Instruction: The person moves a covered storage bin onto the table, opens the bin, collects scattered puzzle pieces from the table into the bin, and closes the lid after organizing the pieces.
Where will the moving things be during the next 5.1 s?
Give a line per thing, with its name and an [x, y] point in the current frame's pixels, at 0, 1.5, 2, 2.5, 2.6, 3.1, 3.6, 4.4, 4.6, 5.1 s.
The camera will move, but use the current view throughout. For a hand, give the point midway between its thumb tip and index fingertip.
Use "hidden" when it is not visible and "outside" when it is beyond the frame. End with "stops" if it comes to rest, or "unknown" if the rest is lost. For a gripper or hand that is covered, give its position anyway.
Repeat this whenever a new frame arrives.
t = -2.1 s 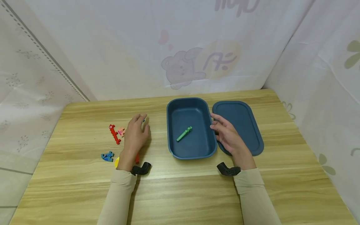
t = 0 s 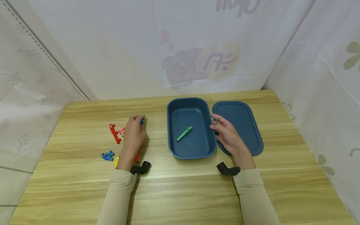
small blue puzzle piece: [142, 121] [144, 119] [146, 118] [147, 117] [148, 117] [153, 117] [156, 117] [160, 117] [161, 117] [163, 117]
left hand: [150, 120] [152, 118] [154, 117] [155, 116] [156, 116] [161, 117] [164, 117] [169, 117] stops

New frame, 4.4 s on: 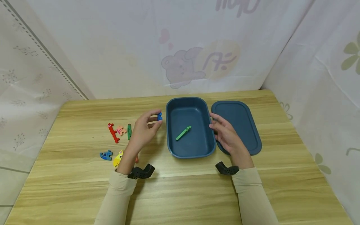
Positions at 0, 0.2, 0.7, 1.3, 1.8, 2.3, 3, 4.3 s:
small blue puzzle piece: [160, 116] [160, 116] [163, 116] [166, 117] [170, 119] [172, 122] [175, 124] [177, 127]
left hand: [168, 116] [169, 116] [171, 116] [174, 117] [179, 120] [181, 122] [186, 124] [186, 124]

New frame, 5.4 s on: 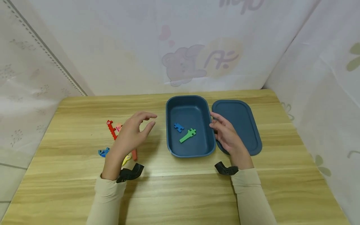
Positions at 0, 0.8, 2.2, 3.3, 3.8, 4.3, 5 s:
left hand: [162, 121] [139, 122] [137, 128] [140, 128] [139, 127] [138, 126] [137, 129]

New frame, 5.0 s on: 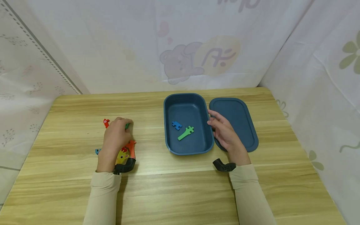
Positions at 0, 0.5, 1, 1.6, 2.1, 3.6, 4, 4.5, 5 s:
long dark green puzzle piece: [127, 126] [127, 125] [129, 123] [130, 120] [131, 119] [140, 119] [142, 119] [146, 119] [146, 119]
left hand: [134, 128] [135, 124] [136, 122] [137, 118] [138, 117] [146, 116] [150, 115] [153, 115] [154, 114]

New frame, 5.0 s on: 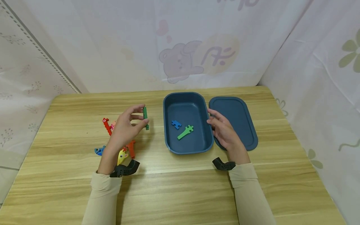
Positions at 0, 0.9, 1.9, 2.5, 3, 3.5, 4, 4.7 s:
long dark green puzzle piece: [146, 118] [147, 118] [157, 120] [161, 119] [166, 120] [171, 121] [173, 120] [177, 122]
left hand: [153, 113] [155, 114] [164, 115] [168, 114] [174, 115] [178, 118] [182, 120] [186, 122]

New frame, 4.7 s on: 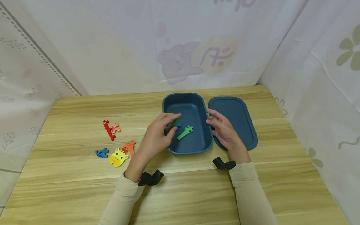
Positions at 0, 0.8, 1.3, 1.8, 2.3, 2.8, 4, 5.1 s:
long dark green puzzle piece: [176, 122] [177, 132] stops
left hand: [185, 122] [187, 124] [186, 124] [176, 121] [172, 121] [163, 124] [148, 144] [143, 153]

